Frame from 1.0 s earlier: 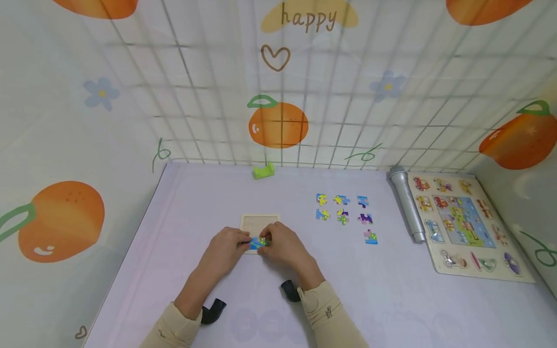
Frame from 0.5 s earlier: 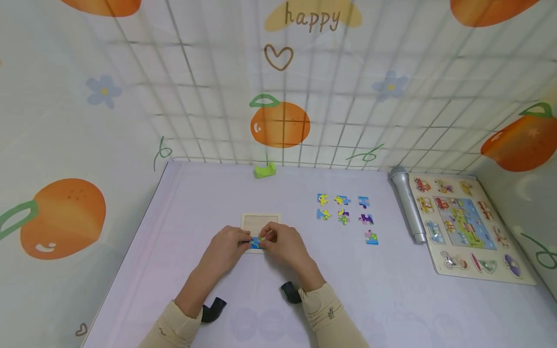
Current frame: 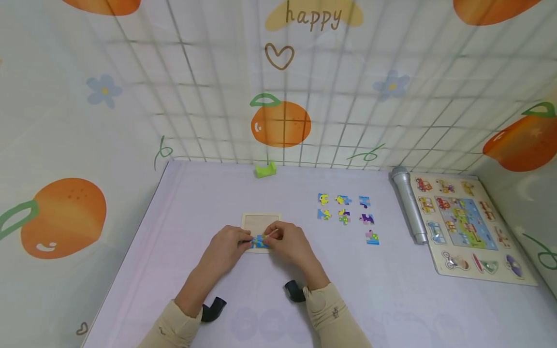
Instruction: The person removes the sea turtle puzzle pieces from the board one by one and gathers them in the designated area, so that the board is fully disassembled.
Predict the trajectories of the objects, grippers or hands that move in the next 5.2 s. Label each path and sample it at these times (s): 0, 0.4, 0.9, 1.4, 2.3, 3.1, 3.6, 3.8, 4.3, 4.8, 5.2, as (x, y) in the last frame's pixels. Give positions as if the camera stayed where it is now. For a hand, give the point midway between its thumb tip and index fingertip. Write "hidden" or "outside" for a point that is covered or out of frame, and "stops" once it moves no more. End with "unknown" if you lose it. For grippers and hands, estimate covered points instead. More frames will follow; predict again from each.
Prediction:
blue and green jigsaw edge piece: (259, 242) (264, 241) (282, 241) (303, 238) (332, 238) (344, 238) stops
right hand: (263, 238) (268, 238) (286, 237) (307, 234) (334, 235) (345, 234) stops

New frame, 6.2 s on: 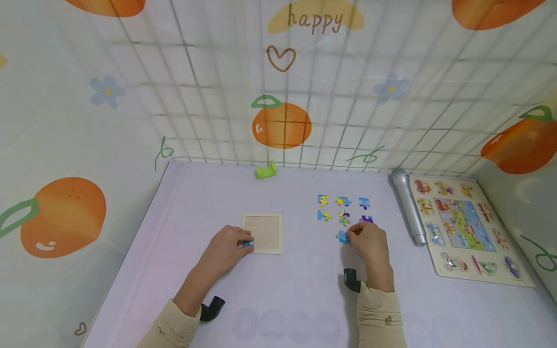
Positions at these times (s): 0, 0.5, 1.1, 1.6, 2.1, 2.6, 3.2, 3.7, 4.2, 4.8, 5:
right hand: (346, 234) (347, 234) (346, 235) (339, 229) (307, 229) (272, 235) (251, 240) (248, 238) stops

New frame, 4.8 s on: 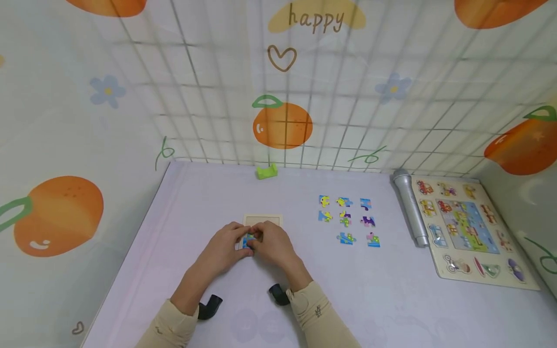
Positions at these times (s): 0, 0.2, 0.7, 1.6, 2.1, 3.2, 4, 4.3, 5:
blue jigsaw corner piece: (248, 242) (247, 242) (248, 241) (264, 238) (286, 235) (321, 235) stops
right hand: (248, 238) (247, 237) (247, 237) (263, 232) (284, 229) (320, 230) stops

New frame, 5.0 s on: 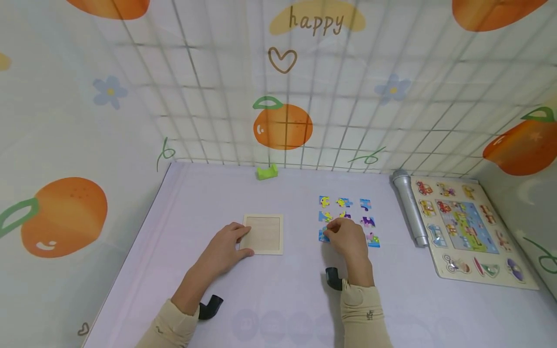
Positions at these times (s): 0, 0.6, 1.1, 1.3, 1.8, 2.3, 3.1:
square wooden puzzle board: (263, 234) (263, 234) (263, 234) (263, 234) (263, 234) (263, 232) (265, 217)
left hand: (251, 240) (251, 240) (251, 240) (251, 239) (251, 240) (251, 239) (253, 225)
right hand: (325, 231) (325, 232) (324, 231) (325, 230) (324, 229) (311, 229) (300, 232)

